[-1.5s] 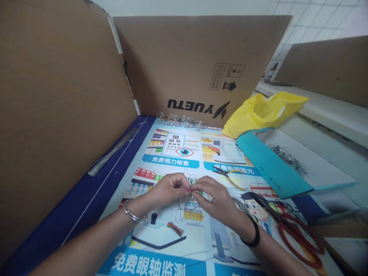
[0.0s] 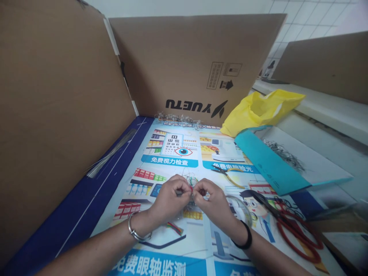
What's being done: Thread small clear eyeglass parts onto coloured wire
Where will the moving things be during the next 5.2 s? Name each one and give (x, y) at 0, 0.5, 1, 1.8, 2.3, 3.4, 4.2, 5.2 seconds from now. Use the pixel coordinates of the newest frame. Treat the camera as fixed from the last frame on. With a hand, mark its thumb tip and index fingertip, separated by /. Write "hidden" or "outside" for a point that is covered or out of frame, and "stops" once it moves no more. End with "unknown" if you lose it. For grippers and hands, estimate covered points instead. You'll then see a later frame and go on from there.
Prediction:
bunch of clear eyeglass parts on coloured wire: (191, 190) (191, 191) (191, 191) (191, 191) (191, 190) (189, 192) stops
left hand: (188, 192)/(190, 197) (187, 193)/(190, 195) (187, 193)/(190, 197) (187, 193)/(191, 195) (186, 194)/(191, 198) (184, 193)/(188, 192) (188, 192)/(186, 189) (187, 190)/(186, 189)

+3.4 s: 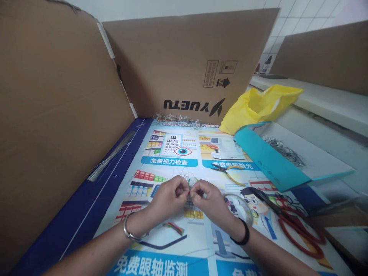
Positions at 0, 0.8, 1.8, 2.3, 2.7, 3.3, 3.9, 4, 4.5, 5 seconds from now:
left hand: (184, 193)/(187, 191) (187, 192)/(185, 189) (186, 189)/(185, 188) (185, 193)/(185, 192) (184, 195)/(184, 191) (185, 192)/(184, 191) (183, 192)/(186, 192) (184, 191)/(186, 192) (182, 192)/(185, 195) (182, 196)/(186, 199)

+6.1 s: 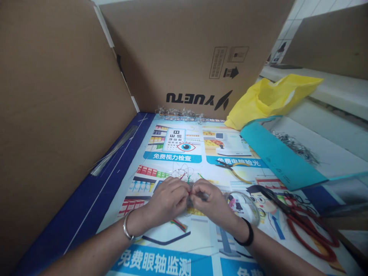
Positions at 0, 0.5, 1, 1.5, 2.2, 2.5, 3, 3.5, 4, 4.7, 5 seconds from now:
left hand: (184, 193)/(185, 200) (183, 193)/(187, 198) (186, 194)/(184, 190) (187, 194)/(184, 189) (185, 193)/(184, 192) (184, 195)/(184, 192) (184, 194)/(185, 191) (183, 192)/(186, 195) (183, 192)/(185, 196) (182, 195)/(184, 201) (182, 195)/(184, 201)

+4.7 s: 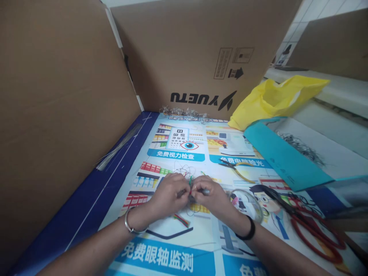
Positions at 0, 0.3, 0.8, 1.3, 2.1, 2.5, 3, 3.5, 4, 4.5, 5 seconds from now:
left hand: (185, 191)/(187, 197) (186, 191)/(188, 197) (185, 191)/(187, 197) (185, 190)/(187, 195) (183, 190)/(187, 195) (185, 191)/(186, 195) (183, 191)/(185, 198) (187, 196)/(186, 196) (182, 188)/(184, 194) (181, 186)/(184, 189) (182, 188)/(185, 189)

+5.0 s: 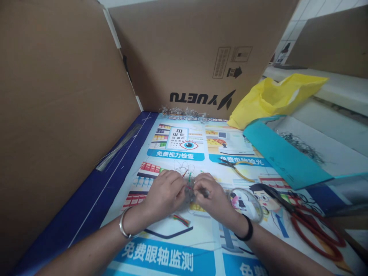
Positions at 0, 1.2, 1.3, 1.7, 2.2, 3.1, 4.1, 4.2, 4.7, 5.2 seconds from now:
bunch of clear eyeglass parts on coloured wire: (189, 186) (181, 179) (182, 179) (185, 181) (186, 183) (191, 183) (195, 177) (194, 177) (194, 173) (185, 168)
left hand: (182, 187)/(184, 189) (174, 171)/(176, 176) (175, 172)/(178, 177) (174, 174)/(178, 178) (177, 178)/(177, 182) (187, 199)/(191, 186) (189, 193)/(194, 186) (189, 194)/(192, 185) (187, 190)/(187, 181) (182, 180)/(181, 172)
right hand: (199, 192)/(198, 195) (190, 165)/(189, 170) (192, 166)/(190, 171) (196, 168)/(194, 171) (198, 169)/(196, 172) (199, 168)/(199, 171) (218, 178)/(215, 182) (216, 177)/(213, 181) (223, 175)/(220, 178) (214, 180)/(210, 185)

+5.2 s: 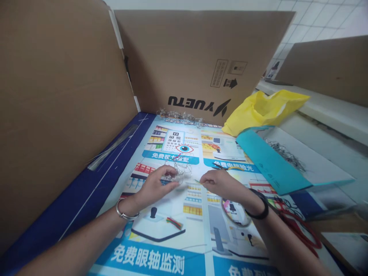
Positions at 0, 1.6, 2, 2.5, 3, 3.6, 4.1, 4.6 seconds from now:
right hand: (208, 183)/(203, 189) (219, 195)/(199, 179) (208, 183)/(203, 185) (210, 187)/(207, 190) (204, 181)/(202, 188) (206, 192)/(208, 195) (204, 183)/(205, 185) (202, 193)/(202, 194)

